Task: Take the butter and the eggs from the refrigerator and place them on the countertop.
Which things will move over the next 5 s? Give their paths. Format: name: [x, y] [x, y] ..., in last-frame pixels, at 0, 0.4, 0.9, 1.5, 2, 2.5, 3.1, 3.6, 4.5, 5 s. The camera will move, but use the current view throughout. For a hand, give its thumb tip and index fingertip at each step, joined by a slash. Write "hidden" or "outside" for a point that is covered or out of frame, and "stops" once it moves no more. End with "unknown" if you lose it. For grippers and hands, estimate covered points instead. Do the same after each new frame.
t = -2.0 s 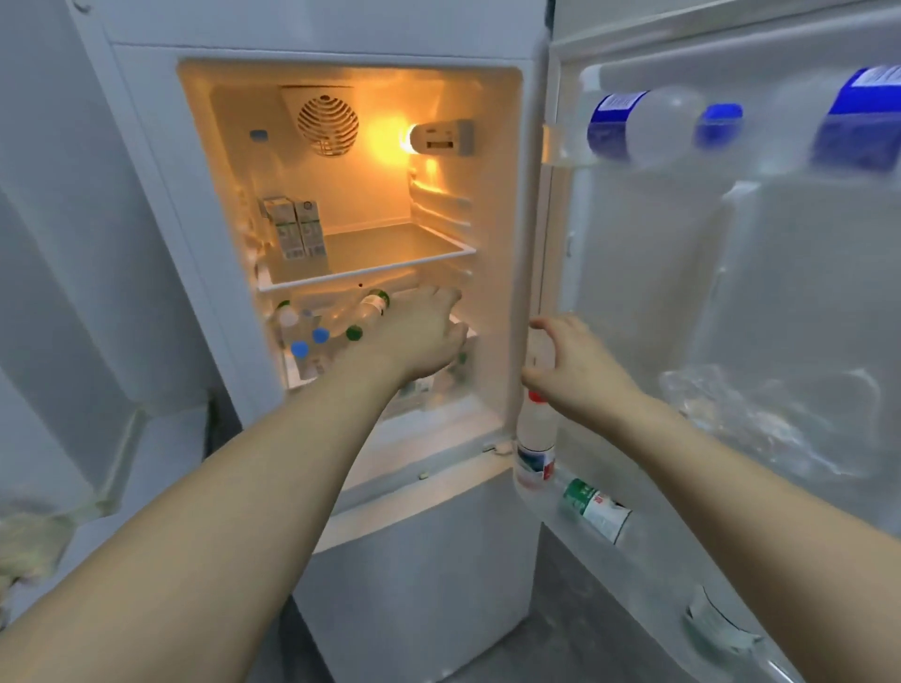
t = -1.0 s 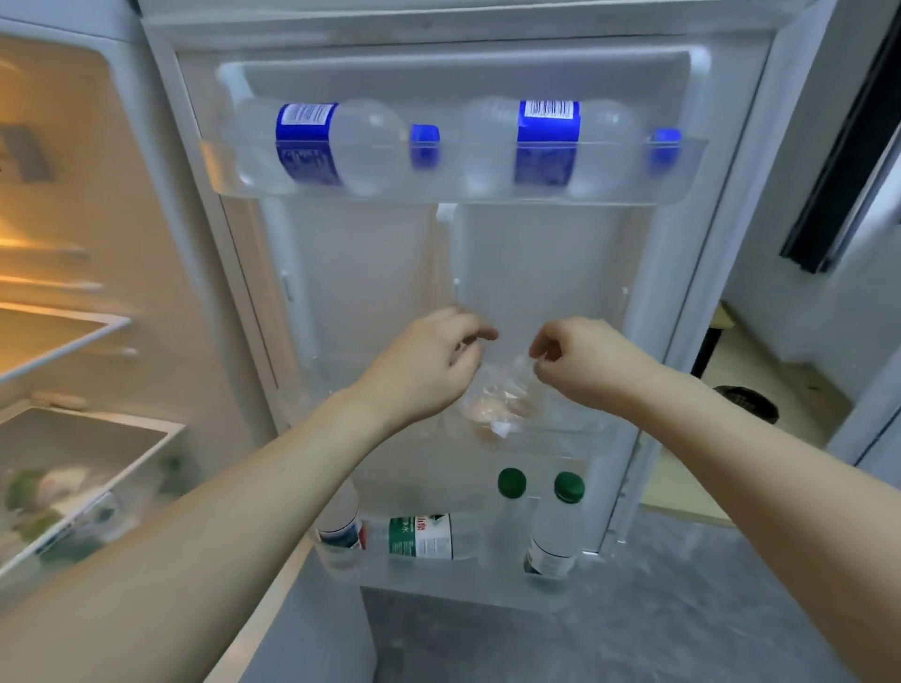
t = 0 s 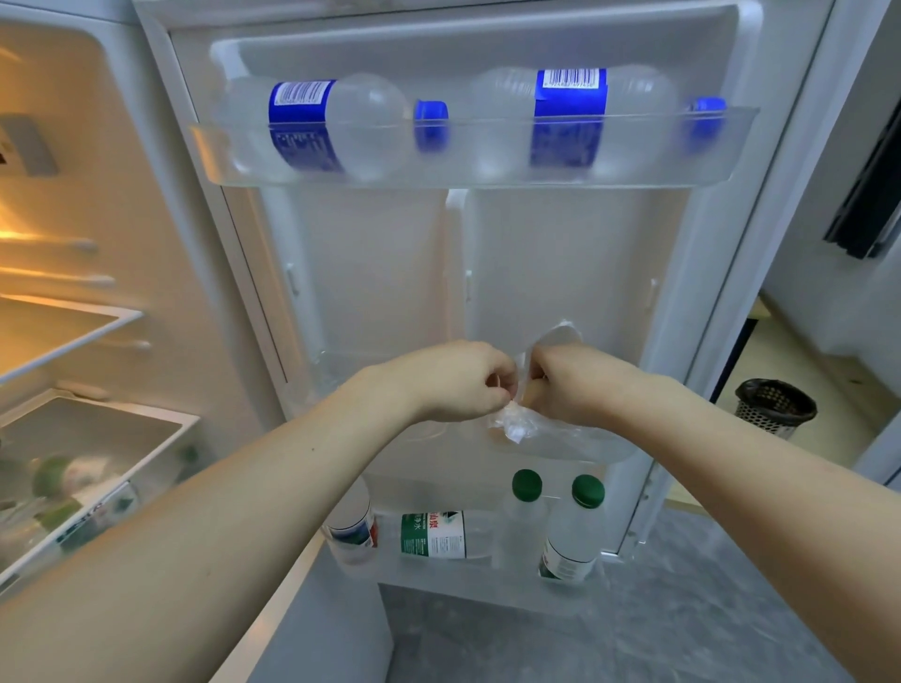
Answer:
clear plastic bag: [532, 401] [531, 403] [534, 404] [531, 416] [533, 422] [527, 420] [516, 414] [523, 410] [521, 404] [515, 418]
pale beige egg: hidden hidden hidden hidden [507, 403] [500, 372] [499, 349] [502, 340] [492, 343] [443, 321]
pale beige egg: hidden [533, 396] [542, 393] [539, 398] [545, 398] [544, 395] [545, 396] [545, 398] [546, 396] [531, 341]
left hand: [502, 392]/[511, 399] [512, 409]/[493, 404] [517, 410]/[514, 398] [495, 415]/[497, 418] [502, 421]/[507, 407] [492, 392]/[504, 367] [506, 365]/[514, 332] [509, 363]/[507, 317] [504, 356]/[496, 318] [460, 333]/[447, 292]
right hand: [541, 385]/[554, 395] [545, 388]/[552, 400] [546, 389]/[551, 392] [545, 401]/[539, 408] [542, 405]/[534, 393] [541, 399]/[538, 398] [542, 393]/[543, 398] [545, 398]/[547, 403] [545, 392]/[546, 399] [519, 355]/[521, 318]

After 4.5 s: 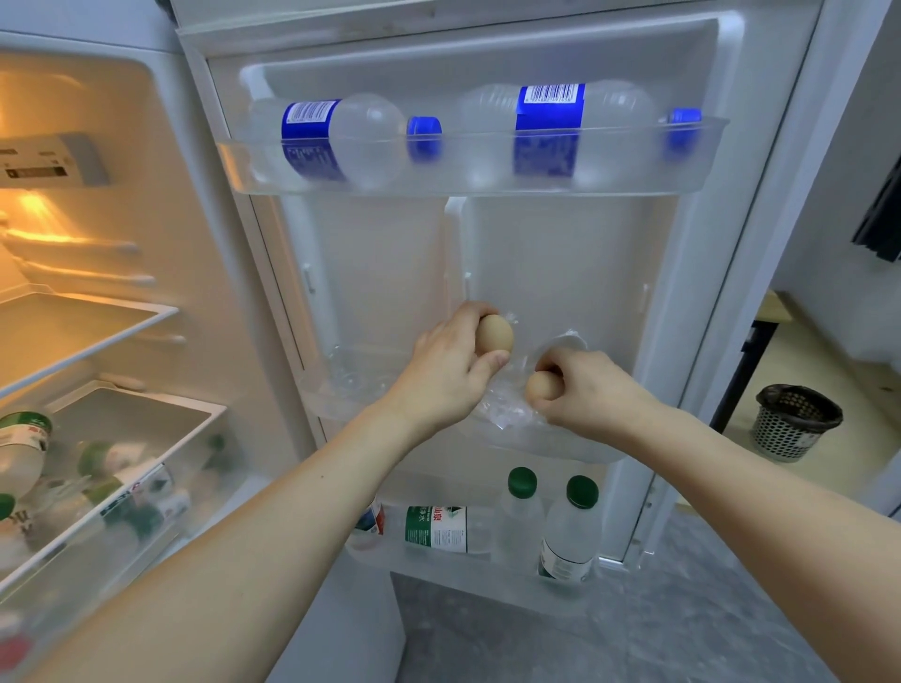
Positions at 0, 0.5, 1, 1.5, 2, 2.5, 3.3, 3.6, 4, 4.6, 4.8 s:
pale beige egg: [493, 335] [447, 315] [279, 396] outside hidden hidden hidden hidden hidden hidden hidden
pale beige egg: [543, 386] [527, 333] [394, 384] [51, 627] outside hidden hidden hidden hidden hidden hidden
left hand: [503, 347]/[497, 313] [461, 325]/[451, 288] [301, 401]/[278, 367] outside unknown
right hand: [543, 382]/[544, 388] [515, 346]/[518, 312] [385, 408]/[373, 364] [30, 669]/[23, 613] outside unknown

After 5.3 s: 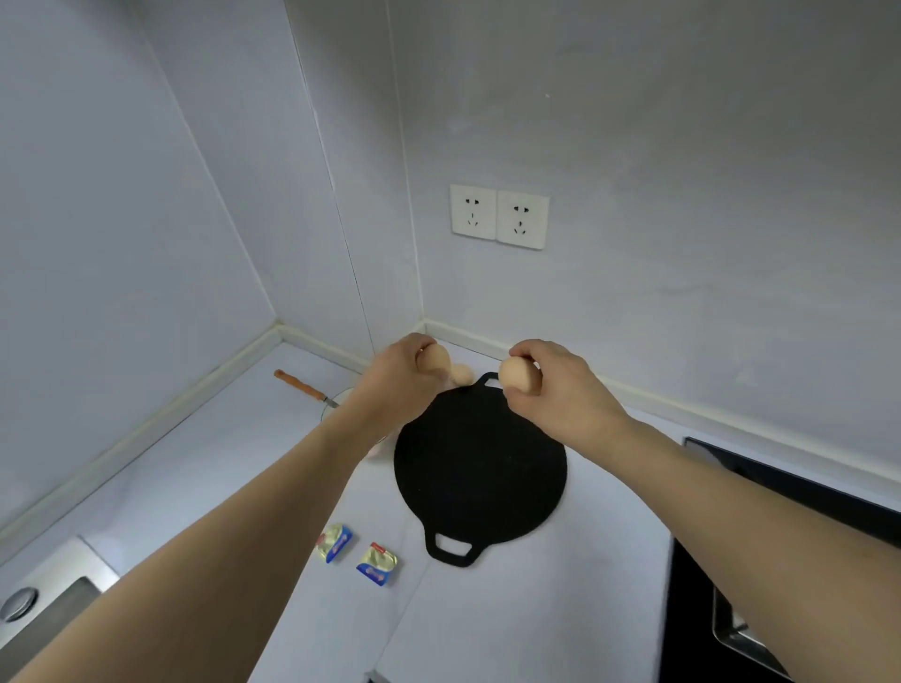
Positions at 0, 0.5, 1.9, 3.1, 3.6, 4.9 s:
pale beige egg: [432, 360] [416, 338] [443, 361] [441, 361] hidden hidden
pale beige egg: [518, 375] [454, 327] [469, 357] [473, 354] [473, 353] hidden
left hand: [437, 360]/[440, 346] [418, 346]/[418, 335] [437, 364]/[448, 346] [439, 356]/[441, 335] [452, 350]/[451, 331] outside
right hand: [510, 383]/[507, 351] [448, 333]/[448, 316] [470, 363]/[460, 339] [474, 361]/[469, 339] [493, 366]/[492, 337] outside

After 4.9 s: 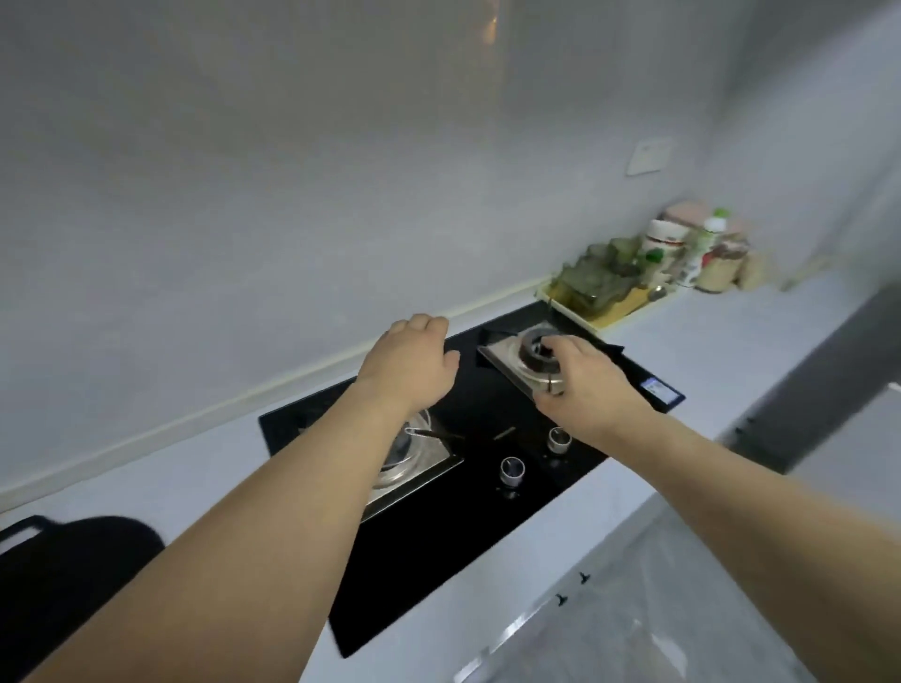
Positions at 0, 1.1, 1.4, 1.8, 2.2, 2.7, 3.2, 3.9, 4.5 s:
left hand: [453, 345]/[444, 317] outside outside unknown
right hand: [533, 388]/[540, 337] outside unknown

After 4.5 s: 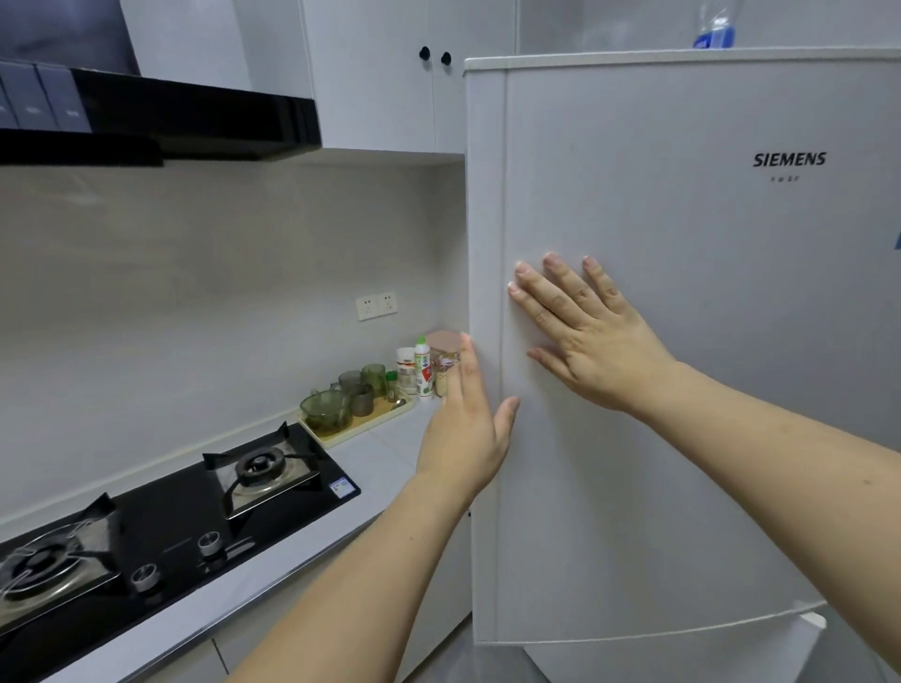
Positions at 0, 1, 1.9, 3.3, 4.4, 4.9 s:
white refrigerator door: [690, 359] [637, 306] [650, 295] [601, 290] hidden hidden
left hand: [515, 393]/[460, 329] [521, 317]/[481, 286] [551, 291]/[528, 270] [464, 312]/[449, 289] outside outside
right hand: [530, 336]/[520, 275] [540, 285]/[530, 249] [567, 265]/[562, 235] [500, 297]/[501, 278] [49, 531]/[22, 485] outside

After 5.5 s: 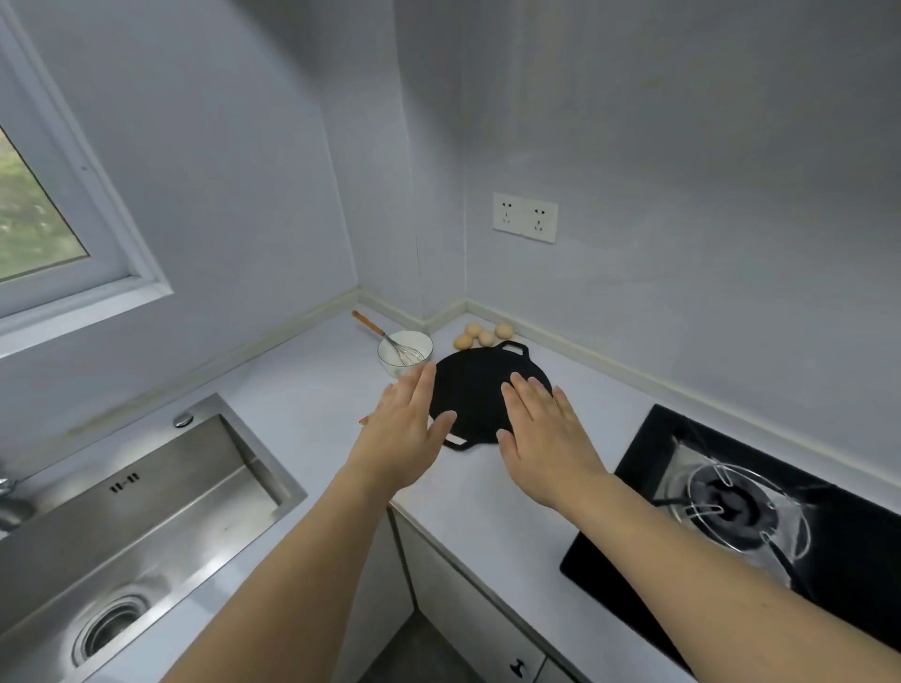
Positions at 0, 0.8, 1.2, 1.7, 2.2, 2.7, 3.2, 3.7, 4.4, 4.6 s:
brown egg: [463, 341] [463, 341] [463, 341] [463, 341] [469, 340] [474, 340] [480, 339] [516, 349] [583, 374] [600, 380]
pale beige egg: [486, 337] [486, 337] [486, 337] [486, 337] [482, 334] [481, 333] [514, 334] [561, 359] [623, 381] [630, 388]
left hand: [451, 404]/[428, 355] [386, 326]/[375, 316] [381, 338]/[376, 327] [446, 316]/[447, 313] [465, 332]/[464, 327] [465, 337]/[460, 332] [480, 339]/[474, 334] [515, 349]/[509, 349] [591, 367]/[578, 366] [609, 372]/[598, 371]
right hand: [501, 421]/[508, 373] [428, 341]/[438, 324] [423, 355]/[435, 339] [476, 330]/[480, 320] [486, 334]/[487, 335] [484, 331]/[486, 328] [509, 333]/[516, 328] [562, 357]/[561, 360] [619, 379]/[623, 384] [627, 383]/[632, 389]

